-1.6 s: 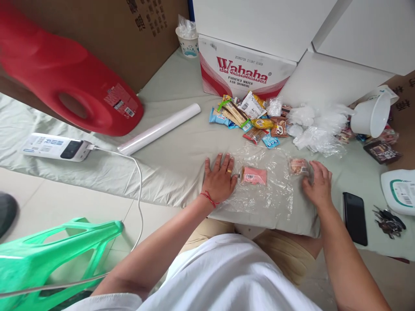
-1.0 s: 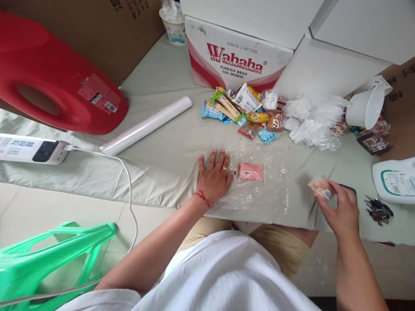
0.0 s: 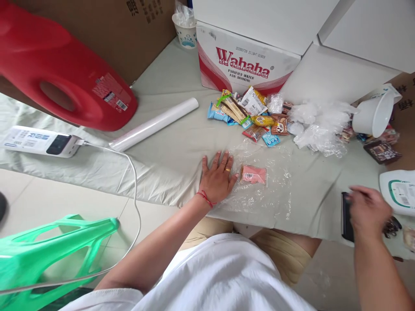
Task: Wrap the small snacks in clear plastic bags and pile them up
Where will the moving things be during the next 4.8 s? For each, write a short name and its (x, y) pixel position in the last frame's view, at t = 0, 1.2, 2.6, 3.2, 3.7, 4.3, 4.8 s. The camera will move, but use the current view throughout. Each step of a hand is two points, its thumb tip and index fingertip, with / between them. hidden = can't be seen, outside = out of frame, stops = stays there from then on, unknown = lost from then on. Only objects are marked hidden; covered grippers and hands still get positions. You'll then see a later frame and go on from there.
pink snack packet: (254, 175) (254, 175) (254, 175) (262, 148) (268, 126) stops
green-edged biscuit stick packets: (233, 108) (233, 108) (257, 111) (255, 174) (287, 134) (252, 175) (254, 176)
white snack packet: (253, 102) (248, 103) (273, 112) stops

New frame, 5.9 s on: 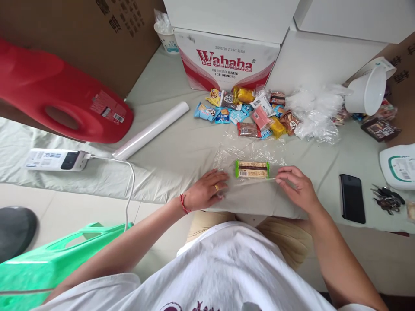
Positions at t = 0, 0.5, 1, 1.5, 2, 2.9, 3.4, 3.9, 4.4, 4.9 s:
left hand: (224, 197)/(229, 189) (219, 158)/(219, 152) (245, 177)/(251, 174) (247, 168)/(250, 156) (247, 165)/(243, 158) unknown
right hand: (279, 180)/(275, 180) (276, 163)/(276, 162) (256, 144)/(258, 135) (255, 146)/(258, 145) (263, 160)/(253, 159) (258, 185)/(242, 179) (255, 189)/(250, 188) (256, 180)/(247, 173) (246, 179)/(237, 172) (270, 172)/(273, 168)

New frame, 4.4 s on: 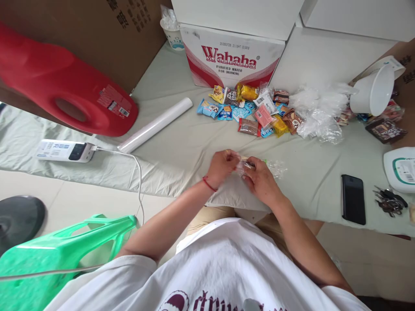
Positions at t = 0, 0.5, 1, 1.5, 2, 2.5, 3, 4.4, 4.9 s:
green-edged biscuit stick packets: (248, 165) (253, 167) (249, 162) (252, 162) (252, 164) (261, 160) (307, 169) (366, 118) (361, 115)
clear plastic wrap sheet: (250, 165) (257, 169) (249, 163) (250, 162) (251, 164) (260, 160) (304, 168) (365, 117) (360, 114)
left hand: (239, 158)/(240, 160) (252, 179)/(252, 166) (250, 175)/(255, 166) (251, 180)/(256, 166) (255, 183)/(257, 165) (261, 161)/(261, 157) (282, 163)/(282, 158) (281, 158)/(280, 159) (281, 157)/(281, 159)
right hand: (247, 176)/(238, 168) (271, 170)/(274, 166) (255, 160)/(255, 164) (252, 179)/(249, 166) (268, 177)/(265, 163) (270, 171)/(269, 158) (307, 174)/(308, 173) (370, 126)/(379, 120) unknown

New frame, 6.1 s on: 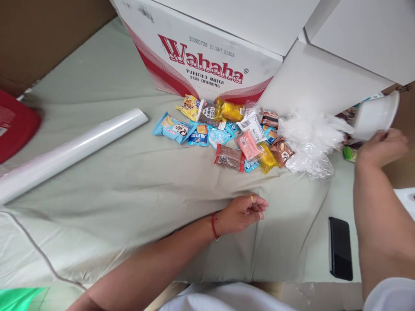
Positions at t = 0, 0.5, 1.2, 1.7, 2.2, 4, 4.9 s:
white plastic bowl: (376, 117) (375, 110) (374, 101) stops
clear plastic wrap sheet: hidden hidden hidden (304, 162) (262, 186) (257, 190) (249, 187)
left hand: (268, 219)/(267, 210) (267, 218)/(267, 210) (258, 212)/(261, 210) (255, 212)/(257, 207) (255, 188)/(248, 184) unknown
right hand: (378, 132)/(371, 129) (369, 105)/(368, 108) (363, 143)/(363, 136) (310, 160)/(313, 160) (272, 182)/(273, 179) (266, 187)/(267, 186) (278, 201)/(268, 199)

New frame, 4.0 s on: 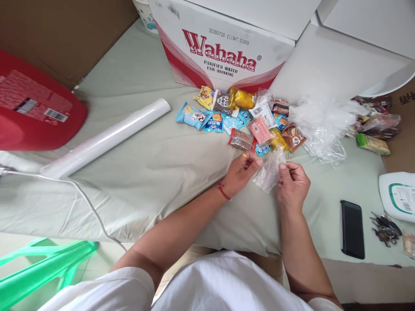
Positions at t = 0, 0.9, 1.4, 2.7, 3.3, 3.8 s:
clear plastic wrap sheet: (270, 170) (262, 167) (265, 171) (269, 190) (295, 195) (286, 202)
right hand: (278, 165)/(279, 167) (290, 174)/(280, 176) (270, 163)/(268, 160) (294, 180)/(305, 172) (327, 251)/(325, 253) unknown

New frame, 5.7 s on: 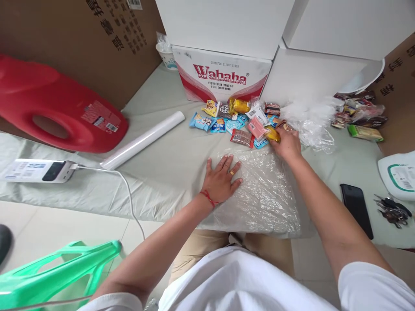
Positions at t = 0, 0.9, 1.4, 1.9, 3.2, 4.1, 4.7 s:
pink snack packet: (257, 129) (257, 129) (257, 129) (260, 163) (249, 181) hidden hidden
yellow snack packet: (272, 134) (269, 170) (293, 159) stops
dark brown and white snack packet: (224, 109) (224, 109) (224, 109) (224, 109) (257, 134) (246, 181) (246, 186)
right hand: (269, 139)/(274, 132) (274, 177)/(275, 166) (266, 129)/(271, 125) (265, 162)/(268, 170) (264, 126)/(261, 126) (244, 195)/(241, 171) (247, 197)/(242, 176)

